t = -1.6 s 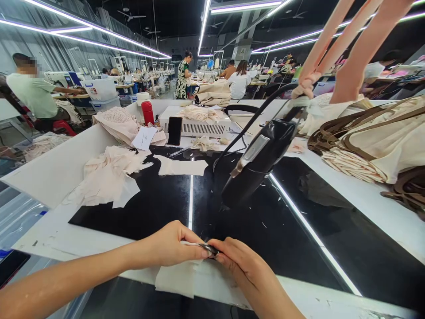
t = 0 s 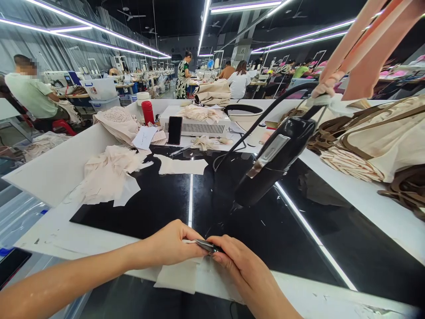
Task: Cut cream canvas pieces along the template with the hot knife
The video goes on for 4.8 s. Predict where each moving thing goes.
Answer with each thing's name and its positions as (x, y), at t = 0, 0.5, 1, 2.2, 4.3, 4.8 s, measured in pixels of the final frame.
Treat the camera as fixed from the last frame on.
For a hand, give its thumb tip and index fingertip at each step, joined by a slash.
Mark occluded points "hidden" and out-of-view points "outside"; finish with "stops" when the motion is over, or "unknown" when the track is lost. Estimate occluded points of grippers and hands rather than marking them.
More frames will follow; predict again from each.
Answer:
cream canvas piece: (181, 274) (183, 274) (190, 272) (189, 272) (187, 272) (194, 252)
small metal thread snips: (209, 247) (208, 247) (215, 248) (208, 247) (249, 245) (251, 231)
left hand: (208, 251)/(194, 262) (210, 253)/(192, 263) (207, 258)/(210, 250) (197, 247)/(195, 248) (198, 255)/(197, 257) (205, 249)/(206, 250)
right hand: (212, 247)/(202, 247) (216, 247)/(203, 245) (221, 245)/(208, 241) (217, 249)/(204, 242) (256, 253)/(246, 236) unknown

